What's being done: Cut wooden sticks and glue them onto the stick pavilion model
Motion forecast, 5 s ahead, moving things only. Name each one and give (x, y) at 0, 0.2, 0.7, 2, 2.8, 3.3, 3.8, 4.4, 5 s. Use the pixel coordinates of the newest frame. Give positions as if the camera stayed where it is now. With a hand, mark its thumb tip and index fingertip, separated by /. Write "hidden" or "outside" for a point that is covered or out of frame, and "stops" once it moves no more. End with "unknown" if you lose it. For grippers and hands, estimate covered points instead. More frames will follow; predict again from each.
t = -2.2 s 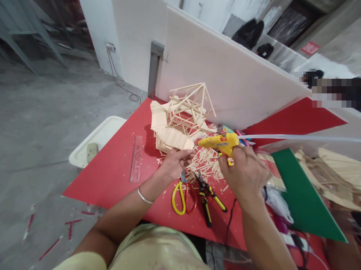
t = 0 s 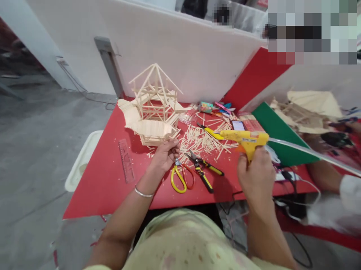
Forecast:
yellow hot glue gun: (248, 140) (238, 156) (224, 157) stops
scissors with yellow and red handles: (180, 173) (180, 173) (180, 173) (180, 173) (180, 173) (180, 173) (180, 173) (180, 178) (198, 172)
short wooden stick: hidden hidden hidden hidden (192, 155) (179, 151) stops
left hand: (179, 142)/(177, 143) (182, 146)/(179, 150) (179, 147)/(177, 151) (181, 153)/(182, 153) (191, 157)/(190, 154) (184, 150)/(180, 150) (185, 152)/(183, 149) (183, 151)/(180, 149) (187, 154)/(186, 154)
right hand: (242, 156)/(250, 147) (236, 167)/(237, 163) (226, 163)/(231, 162) (205, 164)/(205, 164) (198, 155)/(195, 157) (198, 174)/(197, 160) (199, 179)/(202, 164) (186, 184)/(185, 166) (195, 172)/(197, 160)

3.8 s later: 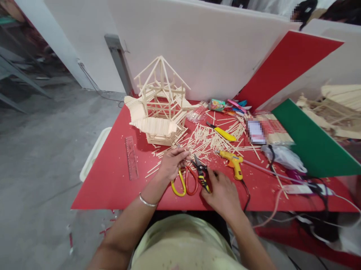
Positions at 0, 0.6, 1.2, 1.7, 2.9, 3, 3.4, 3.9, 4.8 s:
scissors with yellow and red handles: (184, 178) (185, 179) (204, 175) (204, 174) (205, 175) (206, 173) (207, 174) (207, 175) (205, 156)
black and yellow wire stripper pliers: (203, 175) (216, 190) stops
short wooden stick: (186, 152) (184, 150) (185, 150) (185, 151) (189, 153) (188, 152) (188, 152) (191, 154) (194, 155)
left hand: (190, 153)/(188, 149) (188, 152)/(185, 149) (192, 156)/(191, 155) (191, 156)/(191, 157) (194, 157)/(193, 160) (193, 157)/(193, 160) (194, 157)/(194, 159) (194, 157)/(194, 161) (196, 159)/(197, 157)
right hand: (205, 183)/(209, 167) (191, 187)/(190, 168) (201, 176)/(204, 162) (200, 176)/(203, 162) (201, 176)/(203, 165) (201, 176)/(205, 163) (202, 177)/(206, 162) (201, 177)/(204, 165) (196, 156)/(201, 145)

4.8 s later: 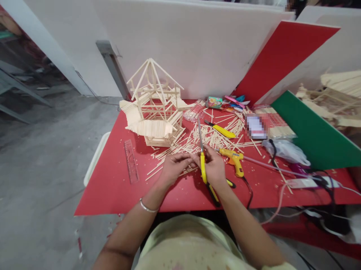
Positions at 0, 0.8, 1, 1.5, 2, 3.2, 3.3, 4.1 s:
scissors with yellow and red handles: (202, 156) (203, 158) (203, 169) (203, 172) (203, 172) (199, 174) stops
short wooden stick: (191, 155) (189, 155) (184, 151) stops
left hand: (193, 159)/(194, 157) (190, 156)/(189, 157) (186, 154)/(185, 154) (187, 156)/(186, 158) stops
right hand: (193, 156)/(198, 144) (194, 160)/(198, 147) (196, 175)/(200, 158) (196, 176)/(199, 160) (196, 177)/(200, 161) (192, 177)/(196, 161) stops

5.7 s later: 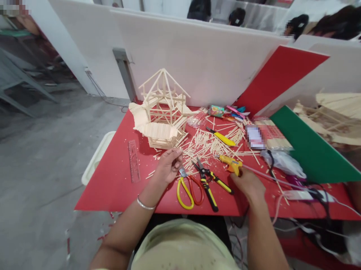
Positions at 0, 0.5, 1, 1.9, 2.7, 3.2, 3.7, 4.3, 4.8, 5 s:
yellow hot glue gun: (232, 164) (239, 146) (204, 121) (203, 121) (202, 119) (205, 120) (205, 120) (205, 119) (200, 121) (201, 120)
short wooden stick: (182, 151) (178, 138) (177, 136) stops
left hand: (182, 152)/(180, 155) (180, 141)/(176, 147) (180, 140)/(177, 145) (179, 140)/(176, 146) (179, 138)/(177, 145) stops
right hand: (233, 172)/(238, 172) (234, 158)/(238, 157) (204, 129)/(212, 119) (204, 128)/(211, 119) (204, 126)/(211, 119) (205, 127)/(213, 120) (205, 127)/(213, 120) (205, 126)/(213, 121) (203, 128)/(208, 122) (203, 127)/(209, 120)

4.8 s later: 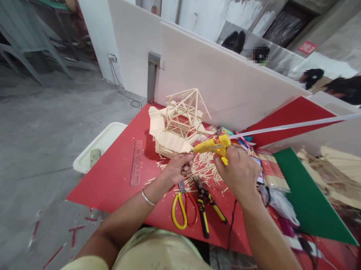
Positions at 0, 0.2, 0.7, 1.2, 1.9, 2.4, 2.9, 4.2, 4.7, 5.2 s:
yellow hot glue gun: (217, 146) (217, 144) (223, 146) (221, 147) (221, 149) (222, 147) (221, 147) (222, 147) (229, 154) (249, 204)
right hand: (220, 154)/(226, 149) (220, 153)/(227, 148) (222, 155)/(230, 150) (221, 156)/(229, 150) (220, 156)/(229, 152) (220, 156)/(230, 151) (220, 155)/(229, 151) (220, 157)/(230, 151) (225, 165)/(240, 159) (243, 215)/(244, 214)

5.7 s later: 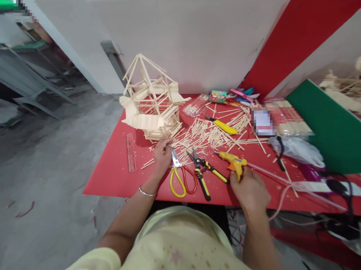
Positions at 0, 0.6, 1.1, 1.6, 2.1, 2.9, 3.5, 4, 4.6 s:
short wooden stick: hidden hidden hidden hidden hidden hidden (187, 133) (181, 141) (181, 144)
left hand: (171, 147)/(173, 141) (175, 144)/(175, 142) (170, 141)/(170, 140) (158, 141)/(158, 139) (168, 158)/(171, 160) (188, 148)/(191, 148) unknown
right hand: (237, 172)/(246, 169) (187, 137)/(190, 135) (192, 134)/(192, 134) (169, 167)/(172, 168) (172, 182)/(173, 182) (206, 153)/(206, 156) (187, 135)/(189, 134) (184, 140)/(183, 140) (198, 180)/(208, 166)

